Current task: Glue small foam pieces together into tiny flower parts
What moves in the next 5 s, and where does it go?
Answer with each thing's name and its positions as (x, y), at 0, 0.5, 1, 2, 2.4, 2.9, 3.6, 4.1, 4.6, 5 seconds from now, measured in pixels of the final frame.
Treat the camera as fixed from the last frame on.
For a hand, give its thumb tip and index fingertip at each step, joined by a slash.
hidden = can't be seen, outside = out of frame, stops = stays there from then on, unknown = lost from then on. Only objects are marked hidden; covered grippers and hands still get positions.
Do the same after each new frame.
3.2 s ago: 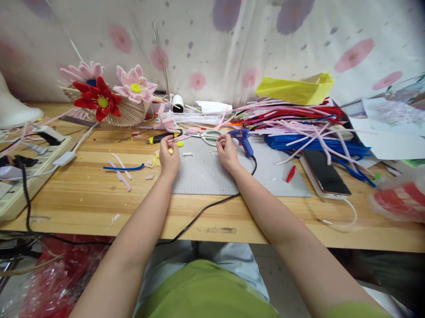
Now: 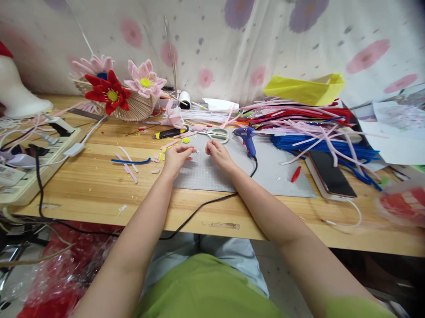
small white foam piece: (197, 151) (194, 150) (189, 156) (188, 154) (192, 151) (192, 151) (191, 150) (193, 149) (197, 147) (197, 148)
left hand: (195, 147)/(192, 147) (164, 144)/(167, 145) (193, 153)/(188, 154) (189, 149)/(185, 153) (163, 144)/(163, 143) (158, 140)/(158, 139) (184, 158)/(184, 137) (189, 160)/(189, 139) (193, 160)/(192, 137) (194, 161)/(196, 138)
right hand: (207, 144)/(208, 150) (200, 148)/(203, 153) (190, 155)/(186, 153) (188, 150)/(186, 151) (195, 142)/(194, 147) (190, 144)/(192, 148) (192, 147)/(188, 138) (194, 145)/(197, 139) (199, 145)/(200, 140) (205, 136)/(208, 131)

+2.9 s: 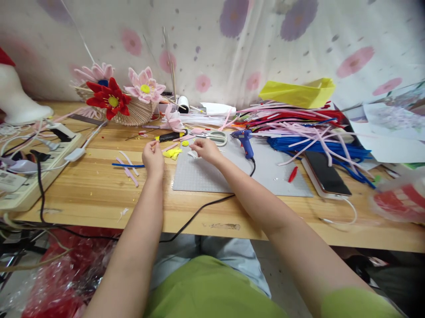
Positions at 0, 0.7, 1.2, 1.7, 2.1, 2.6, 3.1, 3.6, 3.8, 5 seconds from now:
left hand: (158, 143)/(158, 142) (184, 161)/(184, 141) (189, 163)/(189, 142) (193, 162)/(192, 140) (194, 163)/(195, 141) (192, 157)/(190, 136) (204, 157)/(200, 148) (168, 155)/(169, 141) (167, 156)/(163, 144) (188, 155)/(185, 137)
right hand: (190, 147)/(192, 150) (191, 150)/(188, 141) (194, 148)/(197, 142) (199, 148)/(200, 143) (204, 139)/(207, 134) (205, 149)/(210, 145) stops

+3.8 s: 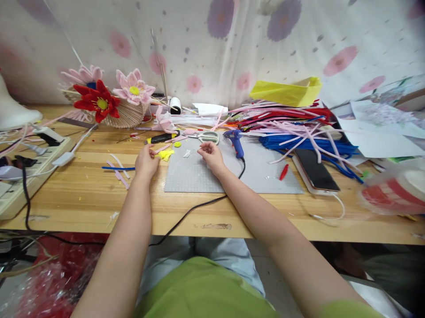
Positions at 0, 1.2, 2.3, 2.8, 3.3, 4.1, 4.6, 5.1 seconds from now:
blue hot glue gun: (236, 139) (236, 139) (236, 139) (236, 139) (235, 136) (212, 155) stops
left hand: (159, 158)/(155, 146) (180, 156)/(177, 139) (193, 157)/(193, 158) (189, 156)/(190, 158) stops
right hand: (198, 150)/(202, 147) (195, 152)/(200, 148) (194, 150)/(199, 148) (238, 153)/(248, 156) (230, 142)/(234, 142) (208, 161)/(211, 159) stops

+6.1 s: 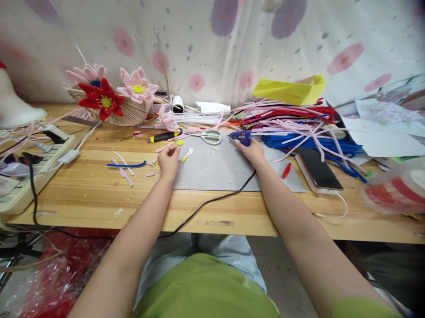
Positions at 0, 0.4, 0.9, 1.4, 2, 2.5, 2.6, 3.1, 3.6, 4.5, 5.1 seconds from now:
small yellow foam piece: (185, 159) (185, 159) (183, 154) (197, 154) (200, 154) (196, 156) (195, 155) (197, 154) (212, 149) (200, 153) (197, 156)
left hand: (179, 147)/(178, 148) (179, 147)/(178, 148) (175, 145)/(174, 147) (193, 152)/(189, 153) (198, 157)/(193, 157) (177, 152)/(176, 153) (178, 152)/(177, 153) (194, 156)/(190, 156) (174, 152)/(173, 153) (194, 156)/(193, 157) (195, 157)/(195, 158)
right hand: (235, 143)/(242, 142) (228, 158)/(236, 153) (188, 156)/(181, 153) (198, 154)/(201, 148) (200, 153)/(203, 149) (199, 157)/(200, 152) (199, 157)/(199, 152) (200, 155)/(201, 152) (217, 149)/(213, 147) (200, 158)/(200, 151) (197, 160)/(197, 157)

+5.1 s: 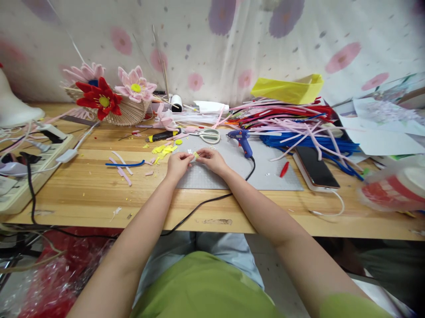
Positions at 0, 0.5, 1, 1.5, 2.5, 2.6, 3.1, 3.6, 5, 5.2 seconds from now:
small yellow foam piece: (196, 155) (197, 155) (200, 153) (201, 152) (182, 145) (181, 146) (186, 151) (190, 149) (203, 138) (205, 146)
left hand: (194, 156)/(194, 158) (199, 158)/(194, 156) (187, 140)/(188, 140) (182, 142)/(184, 140) (175, 144)/(177, 144) (174, 144)/(177, 143) (175, 144)/(178, 143) (177, 144)/(178, 147) (182, 155)/(177, 142) (178, 150)/(180, 147)
right hand: (196, 159)/(195, 156) (196, 158)/(196, 155) (200, 158)/(199, 154) (204, 156)/(203, 157) (183, 147)/(185, 148) (181, 150)/(182, 149) (187, 154)/(188, 153) (193, 150)/(194, 151) (205, 140)/(203, 141) (205, 148)/(203, 147)

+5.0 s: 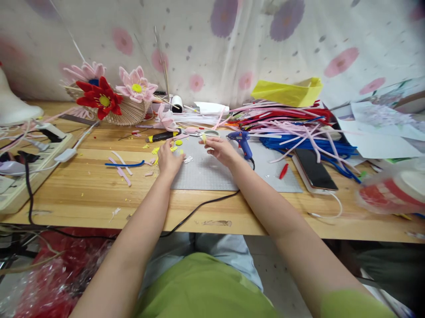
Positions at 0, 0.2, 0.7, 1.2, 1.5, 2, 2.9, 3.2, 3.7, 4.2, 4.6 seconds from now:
small white foam piece: (188, 160) (188, 160) (197, 151) (199, 158) (198, 161) (203, 160) (202, 159) (202, 160) (201, 161) hidden hidden
small yellow foam piece: (203, 139) (205, 147) (201, 150) (199, 151) (207, 147) (202, 155) (201, 156) hidden hidden hidden hidden
left hand: (182, 156)/(177, 142) (178, 150)/(180, 147) (193, 150)/(196, 152) (198, 150)/(198, 151) (198, 152)/(198, 153) (200, 158)/(199, 160) (198, 158)/(200, 159) (197, 159)/(199, 161) (197, 159)/(198, 164) (198, 159)/(199, 162) (195, 157)/(193, 147)
right hand: (205, 141)/(204, 142) (205, 149)/(203, 148) (202, 151)/(201, 151) (200, 153)/(200, 153) (207, 148)/(208, 151) (204, 155)/(204, 157) (202, 154)/(200, 155) (200, 157)/(197, 158) (199, 159)/(195, 159) (197, 157)/(197, 158) (198, 152)/(201, 154)

